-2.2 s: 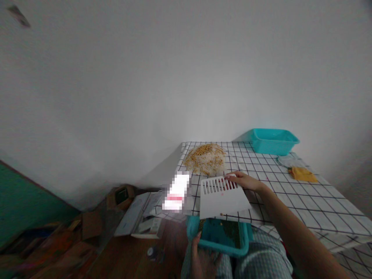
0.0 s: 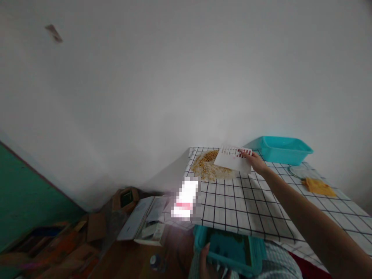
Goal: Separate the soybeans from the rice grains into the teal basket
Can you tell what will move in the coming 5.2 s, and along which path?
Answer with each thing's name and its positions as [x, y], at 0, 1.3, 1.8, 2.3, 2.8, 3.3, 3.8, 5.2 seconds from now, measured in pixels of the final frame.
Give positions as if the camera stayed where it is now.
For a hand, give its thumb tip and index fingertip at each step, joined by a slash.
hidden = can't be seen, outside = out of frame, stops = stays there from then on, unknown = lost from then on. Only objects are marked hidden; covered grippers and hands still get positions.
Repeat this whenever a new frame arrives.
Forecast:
white slotted plastic scraper: [233, 159] [235, 172] [234, 174] [234, 174] [234, 175] [233, 175] stops
small teal basket with soybeans: [229, 250] [225, 246] [225, 246] [225, 246] [226, 245] [226, 246] [226, 246] [223, 245]
left hand: [208, 242]/[213, 244] [203, 243]/[207, 240] [205, 243]/[209, 240] [205, 242]/[210, 240] [205, 242]/[210, 241] [204, 242]/[210, 240] [205, 241]/[211, 241] [204, 242]/[206, 239]
right hand: [242, 152]/[239, 153] [243, 164]/[241, 166] [242, 165]/[240, 167] [241, 165]/[239, 168] [241, 165]/[239, 169] [241, 165]/[239, 168] [240, 166]/[236, 169] [238, 166]/[235, 170]

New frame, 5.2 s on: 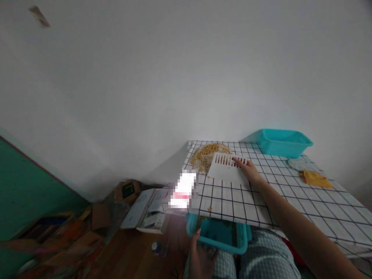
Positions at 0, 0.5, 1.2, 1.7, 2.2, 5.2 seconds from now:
white slotted plastic scraper: [228, 168] [226, 171] [220, 189] [223, 178] [228, 175] [239, 163]
right hand: [235, 159]/[233, 162] [234, 160]/[231, 163] [225, 174]/[221, 181] [231, 165]/[227, 169] [233, 162]/[231, 167] [243, 167]/[242, 167]

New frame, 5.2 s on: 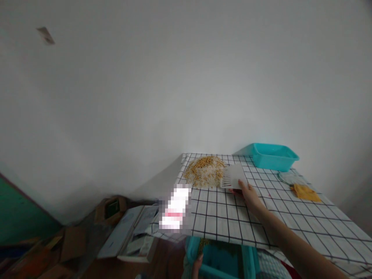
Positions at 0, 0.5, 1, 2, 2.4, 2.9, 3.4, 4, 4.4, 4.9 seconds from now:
white slotted plastic scraper: [234, 177] [232, 176] [232, 175] [231, 176] [231, 175] [249, 204] [261, 230] [259, 226] [263, 208] [255, 193]
small teal basket with soybeans: hidden hidden hidden [224, 262] [224, 263] [238, 267] [236, 265] [233, 265] [234, 267] [229, 263]
right hand: [238, 181]/[236, 181] [238, 181]/[237, 182] [238, 181]/[237, 182] [239, 181]/[238, 182] [239, 182]/[238, 183] [261, 211]/[261, 213] [291, 237]/[292, 241] [278, 235]/[279, 246] [276, 215]/[276, 225] [267, 198]/[265, 202]

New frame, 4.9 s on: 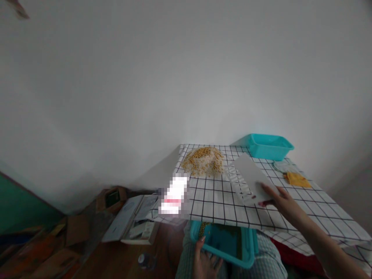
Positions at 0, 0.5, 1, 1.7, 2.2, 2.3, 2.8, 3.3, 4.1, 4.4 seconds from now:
white slotted plastic scraper: [250, 181] [234, 161] [229, 162] stops
small teal basket with soybeans: [224, 243] [222, 243] [225, 243] [225, 244] [220, 242] [218, 243] stops
left hand: [202, 238]/[206, 235] [202, 237]/[205, 238] [202, 238]/[207, 238] [204, 240]/[208, 239] [198, 236]/[201, 233] stops
right hand: [261, 185]/[258, 188] [237, 167]/[234, 167] [230, 167]/[228, 166] stops

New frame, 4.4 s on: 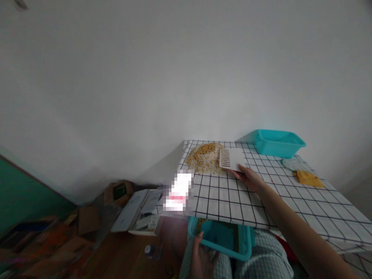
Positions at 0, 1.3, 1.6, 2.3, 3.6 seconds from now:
white slotted plastic scraper: [232, 159] [233, 159] [234, 160] [233, 159] [242, 182]
small teal basket with soybeans: [221, 237] [224, 239] [224, 239] [224, 239] [228, 244]
left hand: [201, 232]/[204, 229] [203, 233]/[205, 230] [203, 233]/[205, 230] [204, 233]/[206, 231] [205, 239]/[209, 236]
right hand: [237, 166]/[233, 163] [238, 167]/[234, 164] [239, 167]/[235, 164] [239, 165]/[236, 165] [253, 190]/[252, 190]

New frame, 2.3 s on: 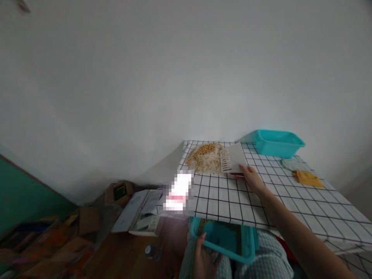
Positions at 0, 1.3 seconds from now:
white slotted plastic scraper: [232, 159] [241, 182]
right hand: [238, 165]/[235, 165] [252, 190]/[252, 191]

